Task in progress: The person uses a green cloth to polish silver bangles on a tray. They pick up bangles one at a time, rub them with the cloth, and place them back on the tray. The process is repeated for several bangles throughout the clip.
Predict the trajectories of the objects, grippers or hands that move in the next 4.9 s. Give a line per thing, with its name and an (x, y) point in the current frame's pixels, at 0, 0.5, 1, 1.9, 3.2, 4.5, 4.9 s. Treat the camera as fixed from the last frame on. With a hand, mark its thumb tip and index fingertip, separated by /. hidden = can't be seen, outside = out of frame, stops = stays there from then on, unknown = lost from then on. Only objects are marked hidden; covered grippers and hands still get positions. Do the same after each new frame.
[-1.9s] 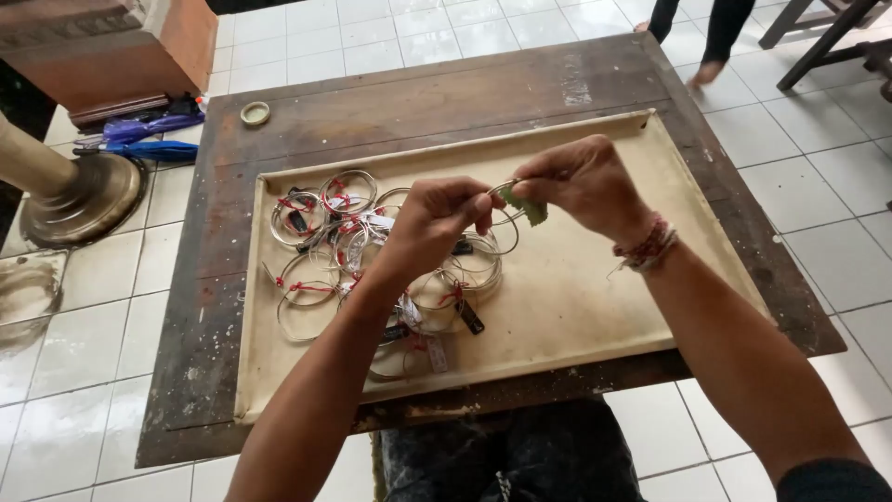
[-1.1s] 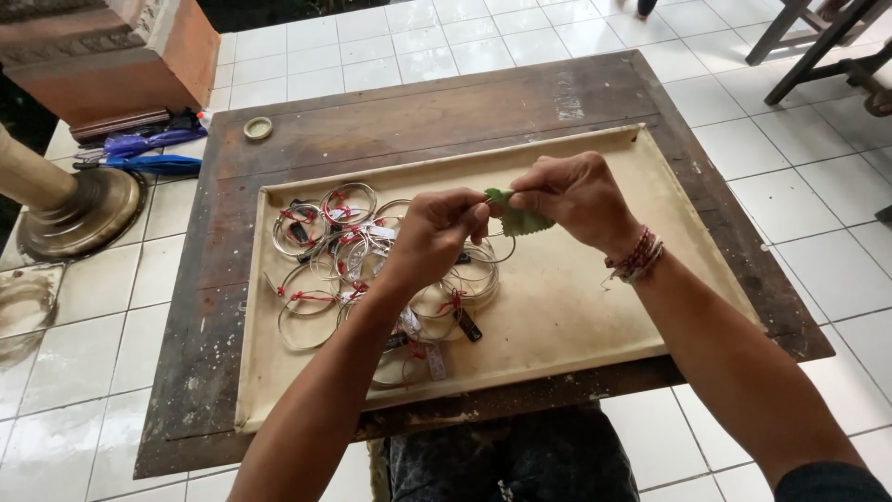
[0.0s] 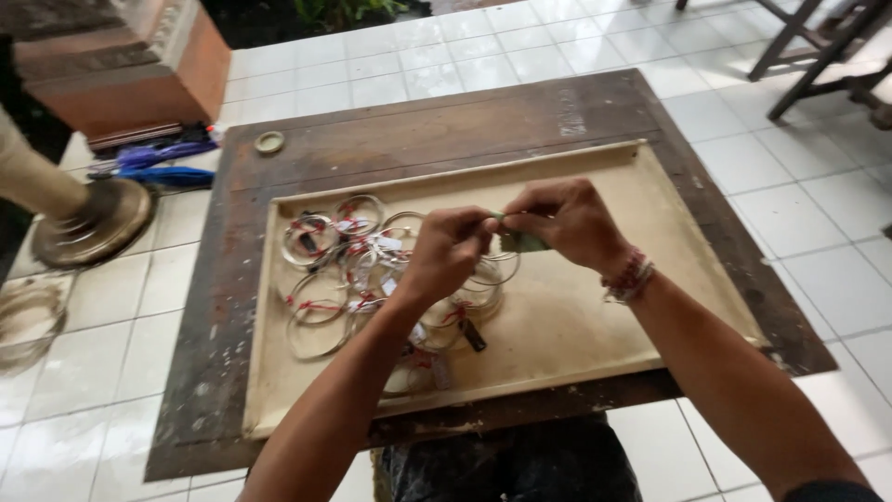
green polishing cloth: (520, 234) (519, 229) (521, 227) (513, 231) (511, 212) (516, 200) (512, 210)
tied set of silver bangles with black tag: (489, 250) (484, 245) (487, 226) (483, 231) (495, 232) (496, 218) (488, 225)
left hand: (495, 219)/(503, 235) (483, 217)/(497, 228) (491, 212)/(495, 200) (487, 221)/(498, 216) (482, 216)/(488, 220) (477, 206)/(484, 210) (472, 208)/(479, 213)
right hand: (504, 221)/(501, 214) (513, 213)/(513, 215) (506, 212)/(502, 211) (500, 213)/(497, 209) (507, 199)/(509, 196) (515, 192)/(514, 190) (506, 197)/(508, 200)

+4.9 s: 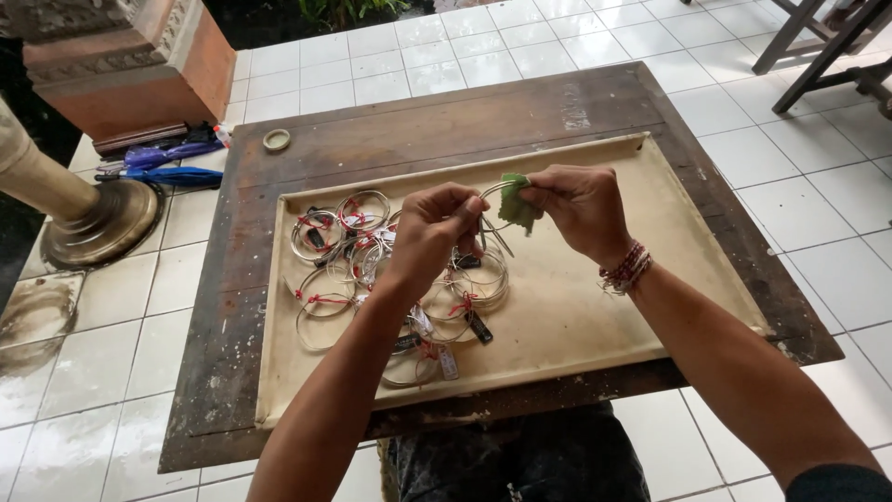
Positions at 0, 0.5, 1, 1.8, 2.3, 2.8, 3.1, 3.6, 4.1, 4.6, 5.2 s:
green polishing cloth: (519, 202) (515, 222) (513, 214) (512, 206) (510, 217) (518, 219) (515, 218) (516, 235) (504, 218) (527, 229) (520, 231)
tied set of silver bangles with black tag: (495, 218) (490, 235) (491, 214) (497, 223) (489, 223) (490, 225) (491, 224) (489, 228) (482, 203) (501, 236) (495, 225)
left hand: (479, 201)/(486, 206) (491, 209)/(499, 209) (480, 195)/(486, 194) (484, 200)/(491, 194) (482, 204)/(491, 187) (489, 205)/(499, 212) (486, 197)/(500, 208) (492, 206)/(498, 213) (454, 184)/(474, 186) (490, 227)/(508, 222) (487, 201)/(500, 211)
right hand: (513, 189)/(514, 193) (507, 202)/(512, 209) (508, 196)/(509, 205) (511, 192)/(509, 195) (502, 203)/(494, 201) (504, 199)/(502, 202) (503, 199)/(500, 206) (502, 207)/(506, 218) (504, 192)/(499, 216) (509, 191)/(510, 210) (503, 202)/(505, 222)

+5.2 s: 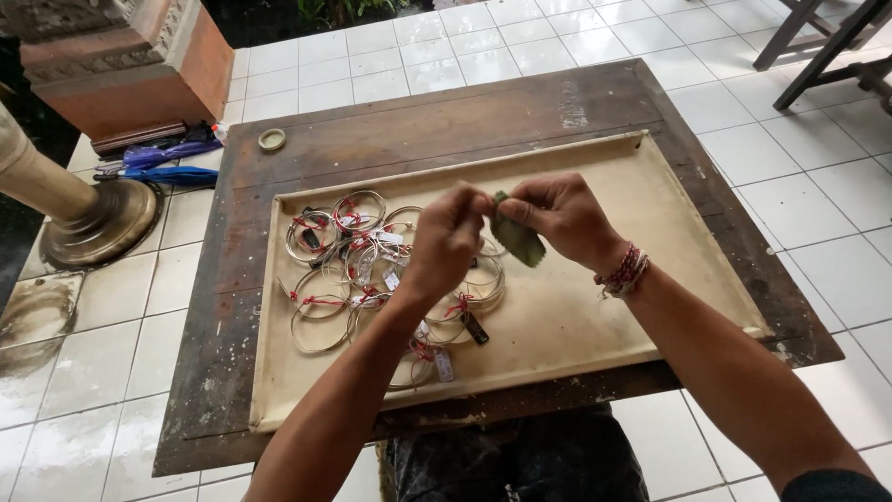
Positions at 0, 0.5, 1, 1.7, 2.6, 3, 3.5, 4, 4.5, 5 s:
left hand: (482, 202)/(496, 213) (480, 197)/(495, 210) (494, 204)/(502, 226) (463, 186)/(482, 203) (474, 192)/(489, 211) (472, 193)/(487, 215) (476, 196)/(491, 217) (485, 207)/(491, 203) (488, 215)/(493, 212) (478, 207)/(491, 207)
right hand: (498, 203)/(500, 224) (503, 199)/(501, 223) (506, 201)/(508, 221) (505, 195)/(503, 227) (501, 201)/(499, 229) (502, 197)/(502, 224) (504, 198)/(504, 225) (517, 187)/(513, 208) stops

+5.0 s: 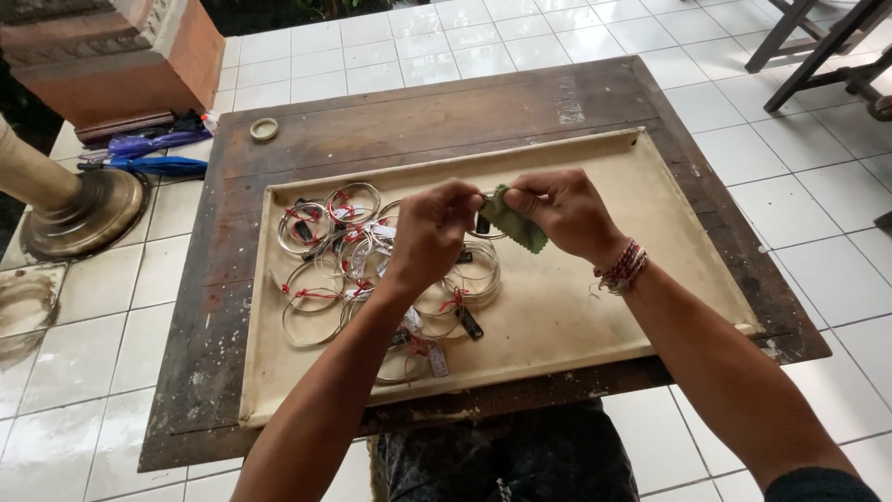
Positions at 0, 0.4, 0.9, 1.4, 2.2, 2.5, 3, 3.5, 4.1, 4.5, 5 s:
left hand: (474, 201)/(487, 202) (484, 215)/(495, 214) (461, 194)/(475, 198) (464, 195)/(479, 200) (478, 199)/(493, 208) (478, 195)/(491, 208) (491, 212)/(497, 212) (492, 211)/(495, 219) (454, 183)/(463, 194) (489, 206)/(491, 211) (477, 197)/(481, 204)
right hand: (507, 181)/(508, 207) (504, 200)/(511, 221) (507, 187)/(508, 219) (495, 205)/(499, 231) (490, 216)/(492, 220) (499, 202)/(495, 216) (497, 215)/(491, 215) (496, 217)/(494, 224) (506, 197)/(499, 207) (500, 206)/(496, 213) (505, 202)/(500, 214)

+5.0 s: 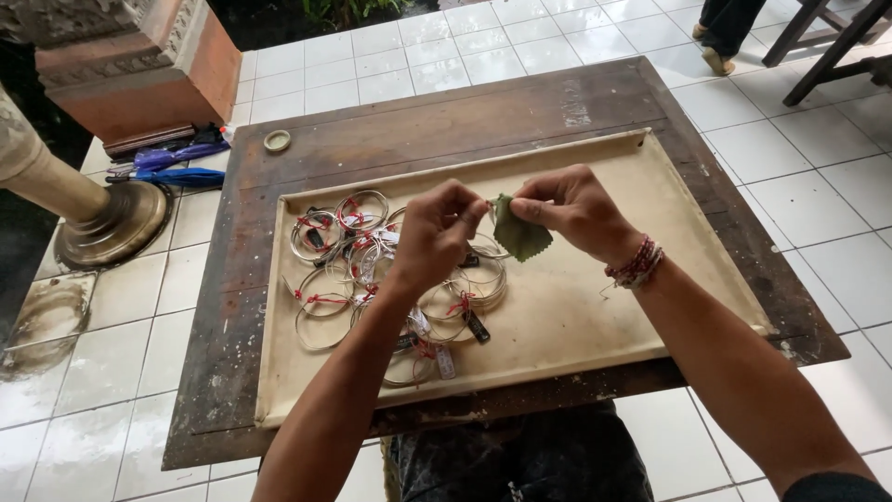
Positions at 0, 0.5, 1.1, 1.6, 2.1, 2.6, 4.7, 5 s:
green polishing cloth: (520, 230) (523, 223) (515, 203) (519, 224) (507, 229) (510, 211) stops
tied set of silver bangles with black tag: (492, 229) (488, 216) (488, 182) (485, 221) (486, 234) (501, 222) (490, 218) (489, 217)
left hand: (482, 203)/(485, 209) (469, 192)/(475, 202) (455, 186)/(462, 197) (472, 203)/(479, 199) (482, 215)/(490, 220) (482, 203)/(491, 208) unknown
right hand: (508, 207)/(504, 219) (511, 195)/(502, 215) (523, 180)/(515, 194) (512, 203)/(506, 218) (505, 206)/(503, 213) (508, 192)/(504, 196) stops

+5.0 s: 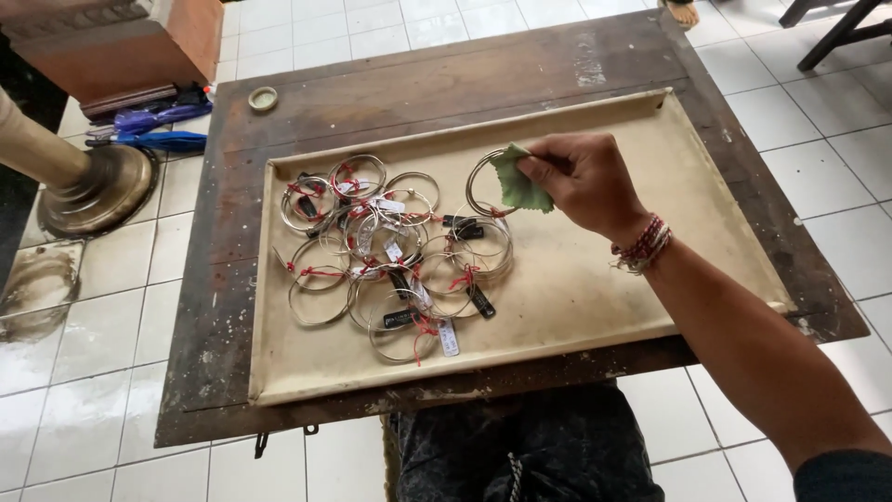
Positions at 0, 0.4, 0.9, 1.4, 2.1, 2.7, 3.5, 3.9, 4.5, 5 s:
green polishing cloth: (521, 180) (516, 185) (511, 179) (510, 190) (512, 173) (511, 185) (505, 169) (503, 193) (504, 171) (507, 192)
tied set of silver bangles with black tag: (496, 184) (495, 191) (495, 181) (492, 198) (489, 175) (494, 198) (490, 171) (491, 206) (487, 173) (491, 206)
left hand: outside (484, 203)/(469, 179) (467, 169)/(482, 194) (475, 179)/(489, 200) (453, 169)/(472, 188) (474, 174)/(486, 197) (460, 165)/(476, 191) (484, 189)/(493, 213) (452, 166)/(470, 188) (473, 178)/(487, 204)
right hand: (521, 157)/(513, 163) (518, 158)/(511, 150) (523, 162)/(521, 159) (510, 168)/(509, 161) (521, 160)/(515, 154) (509, 165)/(507, 158) (518, 162)/(515, 157) (517, 175)/(508, 175) (519, 164)/(513, 157) (511, 173)/(502, 169)

